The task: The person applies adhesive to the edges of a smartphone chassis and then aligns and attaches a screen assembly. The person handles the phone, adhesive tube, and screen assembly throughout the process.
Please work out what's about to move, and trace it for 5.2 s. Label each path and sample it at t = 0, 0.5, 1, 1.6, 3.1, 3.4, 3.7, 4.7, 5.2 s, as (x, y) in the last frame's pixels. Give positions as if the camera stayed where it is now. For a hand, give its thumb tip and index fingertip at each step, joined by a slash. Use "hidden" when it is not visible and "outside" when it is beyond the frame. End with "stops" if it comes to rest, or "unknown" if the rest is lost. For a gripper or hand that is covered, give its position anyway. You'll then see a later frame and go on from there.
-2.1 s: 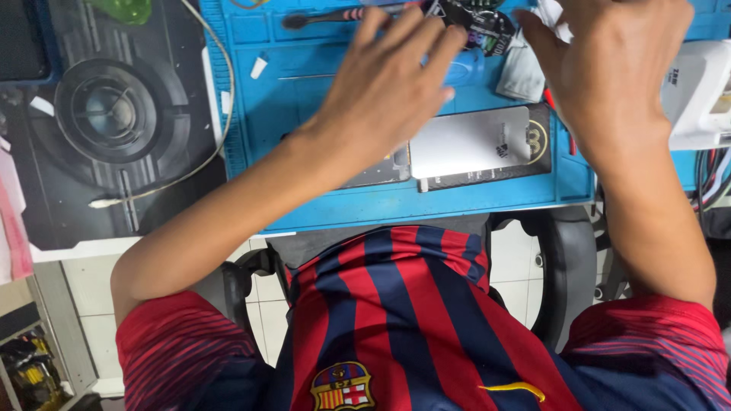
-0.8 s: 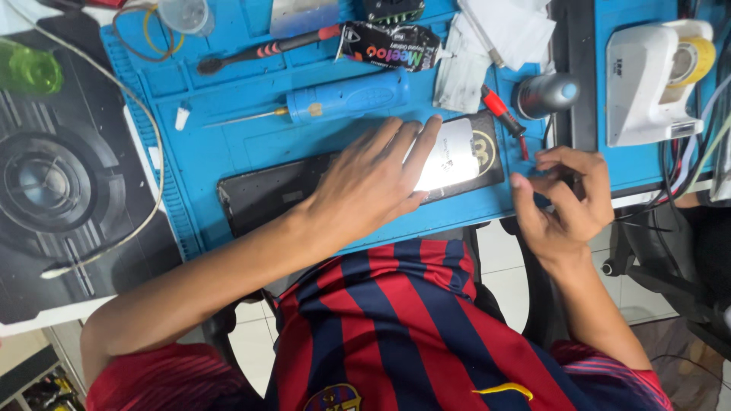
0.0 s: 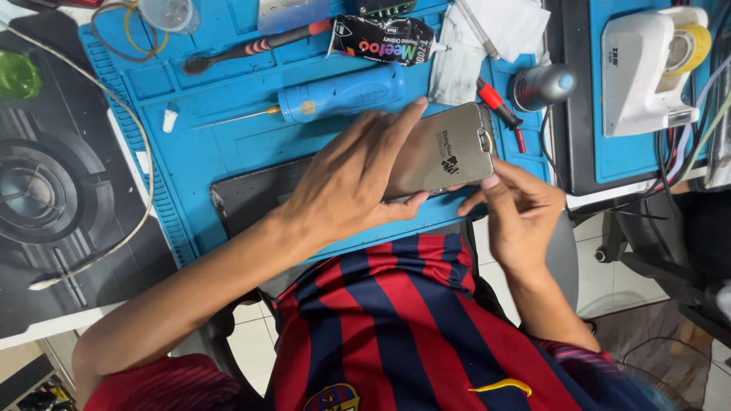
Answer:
phone screen assembly: (434, 153) (426, 160) (418, 161) (395, 147) (331, 127) (332, 179) (339, 207) (331, 232) (329, 225)
phone chassis: (268, 196) (268, 196) (268, 196) (281, 229) (349, 217) (342, 219) (334, 168) stops
black adhesive tube: (383, 40) (383, 40) (383, 40) (383, 40) (383, 40) (383, 40) (383, 40) (395, 21) (406, 84)
left hand: (422, 200)/(417, 98) (419, 209)/(398, 108) (310, 246)/(264, 151) (281, 268)/(214, 194) (356, 293)/(260, 202) (318, 190)/(291, 168) (307, 200)/(292, 197) (315, 223)/(305, 215) (314, 225)/(307, 209)
right hand: (488, 176)/(477, 160) (445, 198)/(448, 181) (444, 193)/(446, 184) (437, 171)/(435, 155) (373, 114)/(376, 105) (353, 175)/(353, 161) (378, 206)/(381, 176) (446, 18)/outside (396, 117)/(406, 100)

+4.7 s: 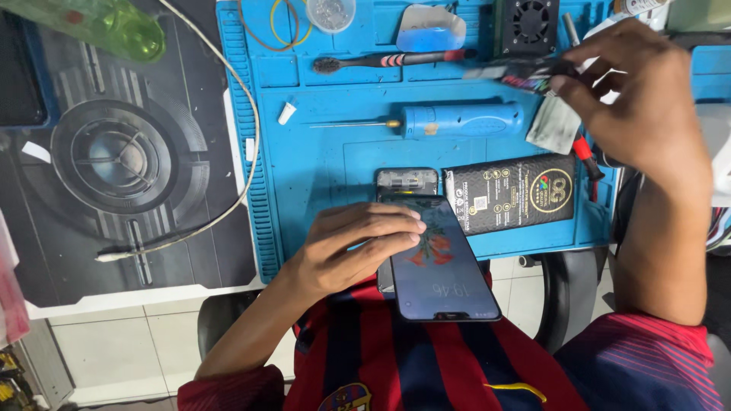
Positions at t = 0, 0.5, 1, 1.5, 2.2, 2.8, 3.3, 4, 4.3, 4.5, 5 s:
black adhesive tube: (528, 75) (549, 140) (471, 165) (459, 170) (457, 171) (451, 168) (456, 175) (450, 173) stops
blue rotary tool with needle: (461, 120) (461, 120) (461, 120) (461, 120) (461, 120) (461, 120) (461, 120) (461, 120) (461, 120) (461, 120) (464, 89)
left hand: (411, 245)/(415, 238) (415, 248)/(419, 233) (412, 242)/(416, 233) (417, 253)/(419, 238) (420, 254)/(420, 240) (419, 254)/(417, 241) (416, 250)/(417, 242) (418, 264)/(417, 253) stops
right hand: (560, 81)/(570, 61) (503, 159)/(514, 146) (431, 172)/(445, 160) (427, 179)/(437, 161) (430, 182)/(435, 158) (423, 181)/(426, 154) (422, 170)/(428, 151) (414, 176)/(417, 156) stops

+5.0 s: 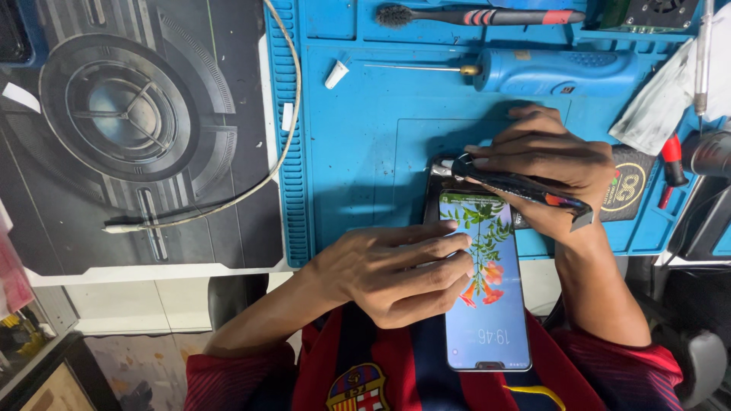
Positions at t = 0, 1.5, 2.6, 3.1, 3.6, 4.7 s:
black adhesive tube: (520, 187) (518, 185) (578, 161) (540, 172) (524, 177) (528, 180)
blue rotary tool with needle: (556, 72) (549, 103) stops
right hand: (474, 178)/(483, 157) (467, 171)/(480, 154) (555, 149)/(559, 124) (499, 159)/(507, 138) (486, 167)/(494, 144) (488, 164)/(501, 144)

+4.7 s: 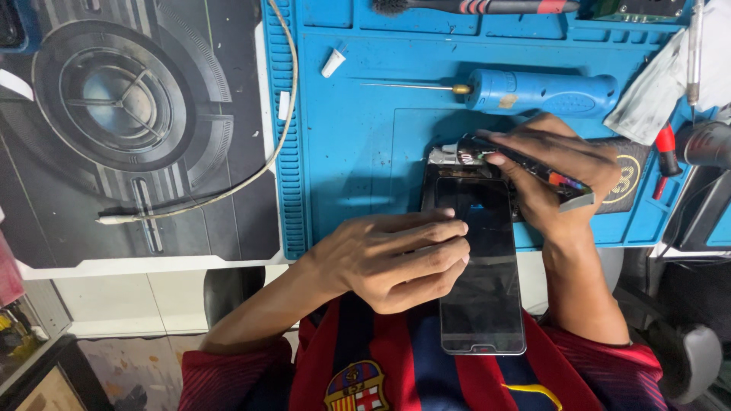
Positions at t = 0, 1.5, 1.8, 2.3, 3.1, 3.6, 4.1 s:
black adhesive tube: (525, 168) (530, 181) (531, 181) (526, 177) (535, 181) (533, 182) (550, 194)
right hand: (486, 153)/(498, 132) (491, 161)/(509, 144) (491, 161)/(510, 144) (488, 162)/(505, 143) (499, 160)/(516, 147) (500, 163)/(518, 149) (514, 167)/(533, 158)

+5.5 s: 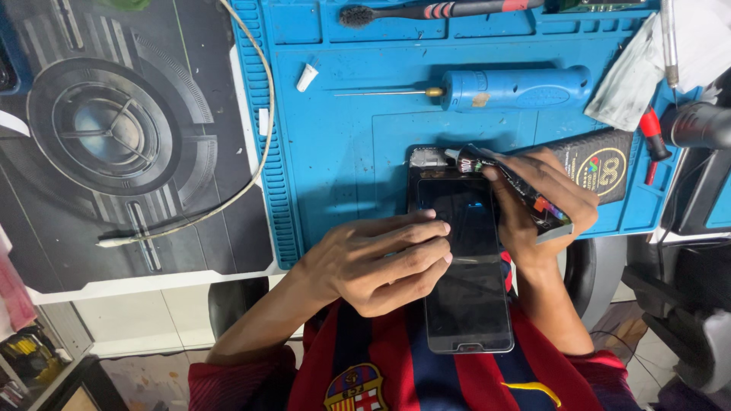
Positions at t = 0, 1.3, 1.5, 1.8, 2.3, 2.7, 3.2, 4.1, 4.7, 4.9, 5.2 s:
black adhesive tube: (516, 186) (530, 191) (530, 191) (532, 192) (541, 199) (537, 193) (529, 191) (538, 194) (542, 195) (551, 195) (553, 196)
right hand: (490, 165)/(505, 157) (499, 164)/(512, 159) (501, 164)/(515, 160) (503, 165)/(515, 162) (509, 171)/(521, 168) (507, 167)/(520, 163) (501, 167)/(515, 161) (511, 169)/(522, 165) (516, 167)/(526, 167) (518, 166)/(528, 167) (522, 167)/(532, 169)

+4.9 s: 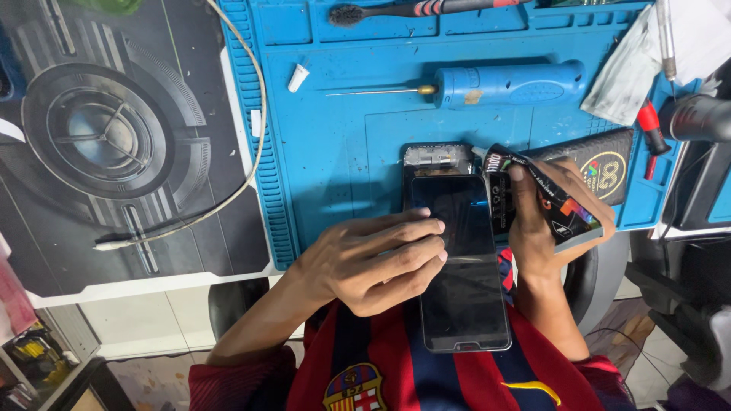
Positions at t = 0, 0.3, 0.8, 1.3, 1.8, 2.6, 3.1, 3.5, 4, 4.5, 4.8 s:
black adhesive tube: (546, 192) (548, 193) (544, 192) (553, 194) (548, 192) (556, 200) (666, 189) (532, 117) (304, 139) stops
small white tube cap: (297, 78) (297, 78) (297, 78) (297, 78) (297, 78) (297, 78) (297, 78) (297, 78) (296, 73) (385, 88) (427, 114)
right hand: (512, 163)/(522, 164) (516, 163)/(526, 166) (515, 167)/(526, 166) (520, 165)/(529, 170) (520, 165)/(530, 170) (524, 167)/(531, 175) (641, 177)/(660, 161) (566, 118)/(571, 89) (300, 70)/(287, 53) (393, 111)/(389, 90) (425, 136)/(414, 112)

